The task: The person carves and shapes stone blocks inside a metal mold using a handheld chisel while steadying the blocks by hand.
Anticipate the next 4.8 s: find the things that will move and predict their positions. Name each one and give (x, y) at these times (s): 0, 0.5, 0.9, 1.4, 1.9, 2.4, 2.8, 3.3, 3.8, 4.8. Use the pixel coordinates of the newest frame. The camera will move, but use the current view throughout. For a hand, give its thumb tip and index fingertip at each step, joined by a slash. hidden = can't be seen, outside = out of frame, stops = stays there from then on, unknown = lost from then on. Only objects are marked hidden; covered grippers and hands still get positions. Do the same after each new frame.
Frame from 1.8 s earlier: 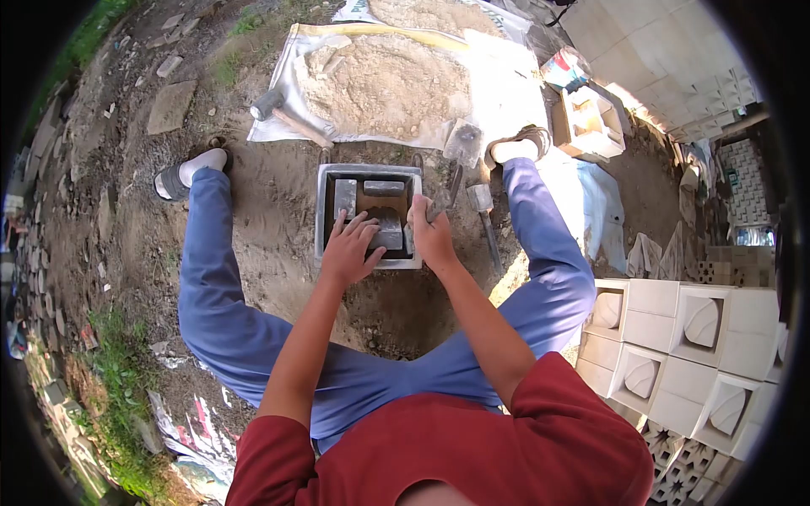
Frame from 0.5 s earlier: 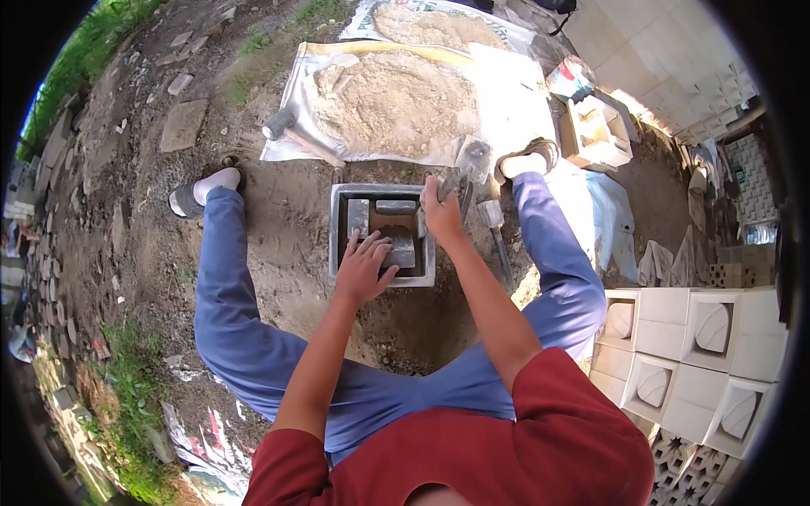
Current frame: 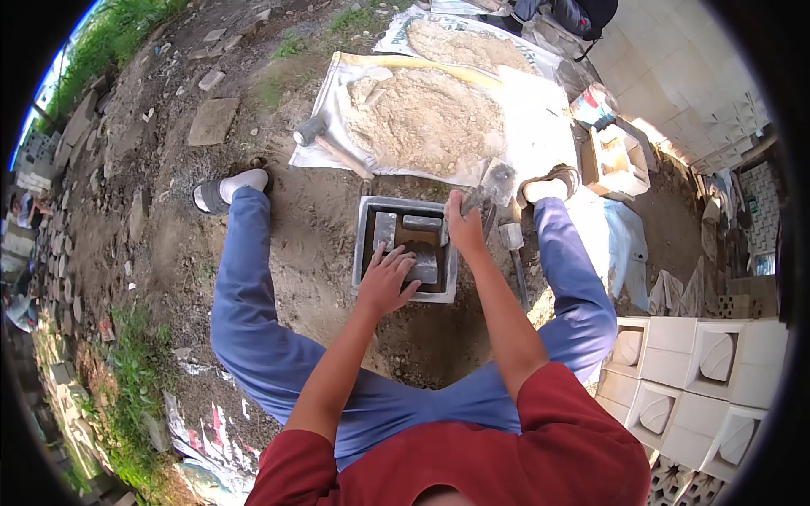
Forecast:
flat metal chisel-like tamping tool: (466, 207) (465, 211) (470, 202) (468, 205) (467, 223) (463, 216) (475, 211) (529, 264) (530, 286) (395, 167)
right hand: (453, 193)/(450, 213) (459, 189)/(452, 210) (458, 186)/(452, 207) (456, 193)/(452, 215) (459, 204)/(455, 227) (458, 197)/(452, 219) (466, 192)/(461, 214) (535, 232)/(527, 261) (537, 256)/(533, 276) (374, 155)/(395, 176)

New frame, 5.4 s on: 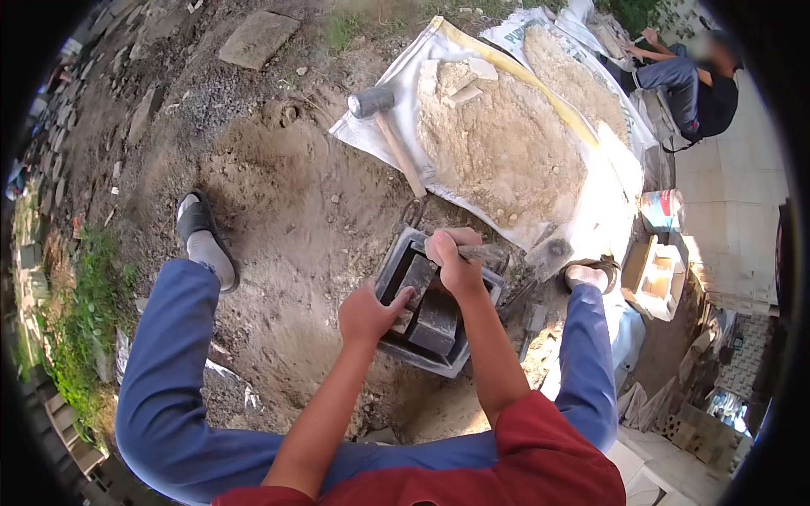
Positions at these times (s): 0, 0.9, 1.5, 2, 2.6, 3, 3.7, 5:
flat metal chisel-like tamping tool: (459, 253) (470, 266) (457, 272) (480, 264) (506, 271) (483, 270) (501, 285) (518, 297)
left hand: (410, 293)/(379, 294) (409, 290)/(379, 292) (407, 288)/(380, 291) (408, 288)/(379, 297) (407, 285)/(378, 293) (412, 288)/(385, 295) (411, 290)/(383, 301) (410, 268)/(391, 230)
right hand: (440, 235)/(447, 262) (439, 246)/(442, 264) (437, 258)/(441, 270) (536, 281)/(483, 267) (555, 294)/(501, 275) (464, 247)/(474, 275) (480, 269)/(488, 285) (506, 281)/(504, 299)

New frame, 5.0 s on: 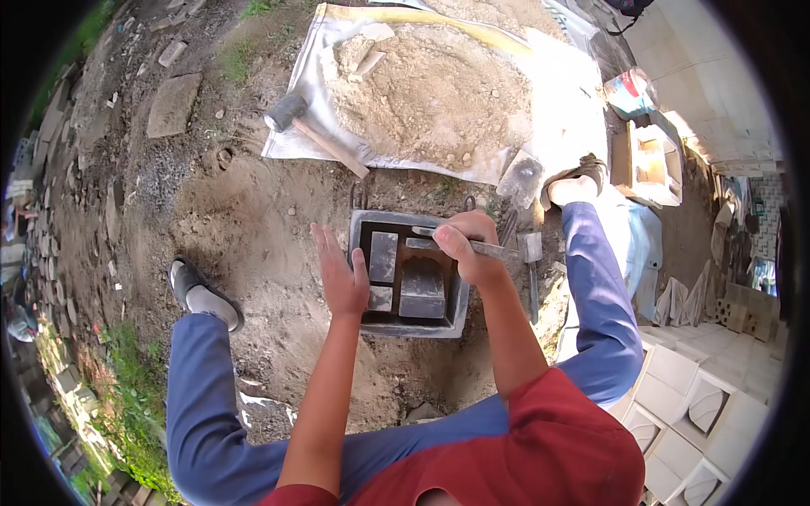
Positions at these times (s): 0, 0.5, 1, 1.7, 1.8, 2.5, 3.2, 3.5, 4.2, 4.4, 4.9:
flat metal chisel-like tamping tool: (461, 242) (430, 232) (417, 225) (404, 222) (393, 220) (401, 225) (406, 213) (402, 224) (431, 221) (439, 237) (448, 250)
left hand: (366, 249)/(334, 222) (365, 250)/(342, 242) (353, 247)/(339, 234) (349, 265)/(343, 246) (349, 263)/(343, 245) (348, 260)/(337, 250) (375, 263)/(338, 249) (375, 262)/(341, 241) (374, 262)/(343, 254) (375, 264)/(340, 255) (374, 263)/(330, 250)
right hand: (436, 231)/(450, 248) (401, 224)/(419, 241) (383, 217)/(402, 233) (366, 218)/(383, 232) (362, 213)/(380, 230) (365, 217)/(392, 234) (371, 210)/(388, 229) (373, 227)/(394, 238) (404, 226)/(424, 233) (464, 213)/(446, 235) (462, 227)/(462, 251)

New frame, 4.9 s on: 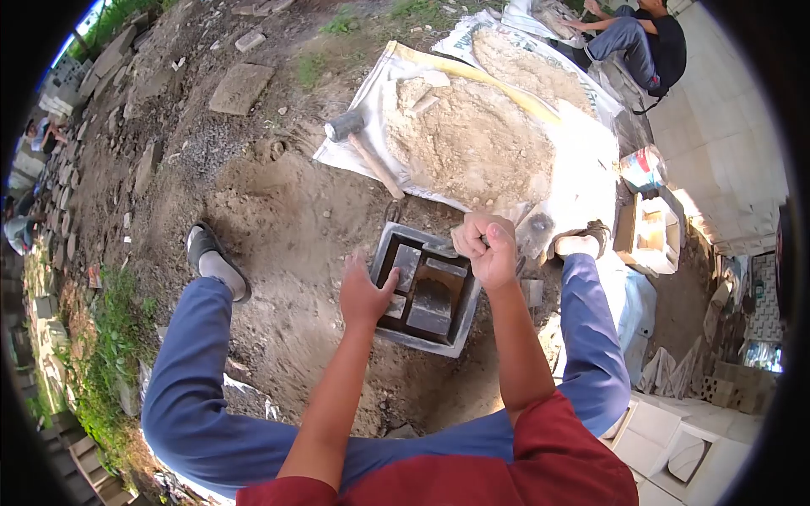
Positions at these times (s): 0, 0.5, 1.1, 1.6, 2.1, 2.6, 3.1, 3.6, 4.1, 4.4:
flat metal chisel-like tamping tool: (477, 242) (445, 216) (466, 226) (493, 235) (496, 244) (495, 240) (482, 238) (471, 231) (460, 231) (452, 229)
left hand: (397, 268)/(359, 250) (396, 270)/(369, 272) (397, 268)/(370, 273) (399, 272)/(372, 277) (399, 269)/(373, 271) (437, 312)/(438, 272) (443, 307)/(442, 266) (446, 315)/(442, 282) (445, 314)/(440, 277) (443, 311)/(426, 289)
right hand: (493, 220)/(486, 249) (449, 189)/(450, 221) (480, 208)/(480, 237) (499, 216)/(504, 245) (501, 236)/(502, 259) (503, 228)/(501, 254) (489, 233)/(490, 256) (484, 225)/(483, 249) (462, 220)/(465, 244) (453, 211)/(461, 238)

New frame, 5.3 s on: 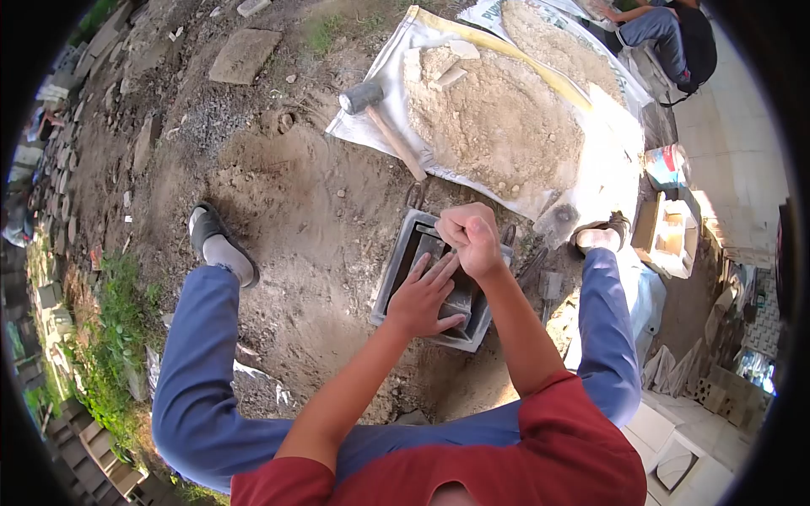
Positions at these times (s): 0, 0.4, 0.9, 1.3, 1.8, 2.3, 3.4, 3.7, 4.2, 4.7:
flat metal chisel-like tamping tool: (461, 231) (468, 231) (497, 240) (519, 241) (527, 247) (544, 266) (516, 247) (509, 252) (514, 244) (505, 251)
right hand: (472, 218)/(471, 239) (484, 217)/(479, 241) (516, 234)/(505, 247) (534, 223)/(524, 247) (551, 239)/(531, 255) (569, 264)/(543, 273) (496, 225)/(495, 245) (488, 230)/(487, 248) (485, 219)/(489, 242) (486, 218)/(487, 241)

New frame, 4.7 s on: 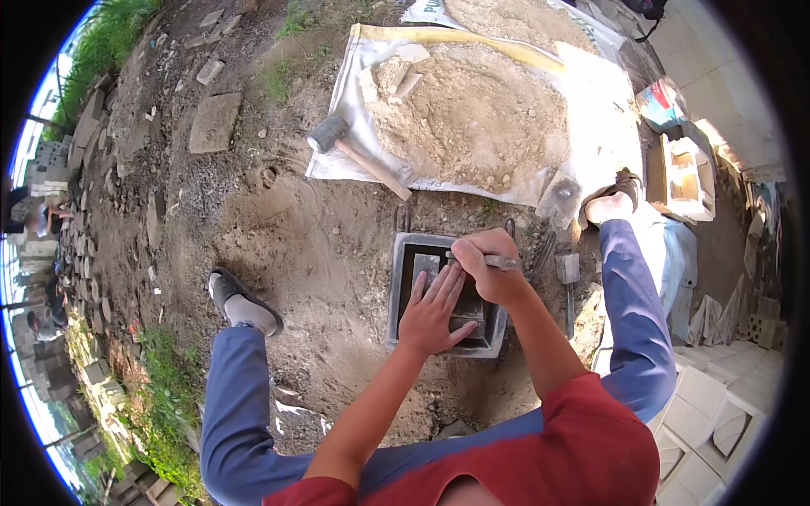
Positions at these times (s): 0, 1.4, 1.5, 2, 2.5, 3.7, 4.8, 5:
flat metal chisel-like tamping tool: (485, 261) (437, 252) (441, 249) (427, 258) (455, 260) (476, 240) (431, 248) (427, 246)
left hand: (475, 316)/(459, 272) (439, 329)/(416, 285) (439, 330)/(416, 287) (437, 329)/(413, 287) (434, 327)/(411, 283) (440, 324)/(421, 280) stops
right hand: (453, 233)/(465, 254) (404, 237)/(430, 257) (410, 236)/(435, 258) (391, 247)/(415, 262) (411, 245)/(431, 262) (439, 232)/(456, 250) (400, 245)/(415, 256) (398, 240)/(414, 251)

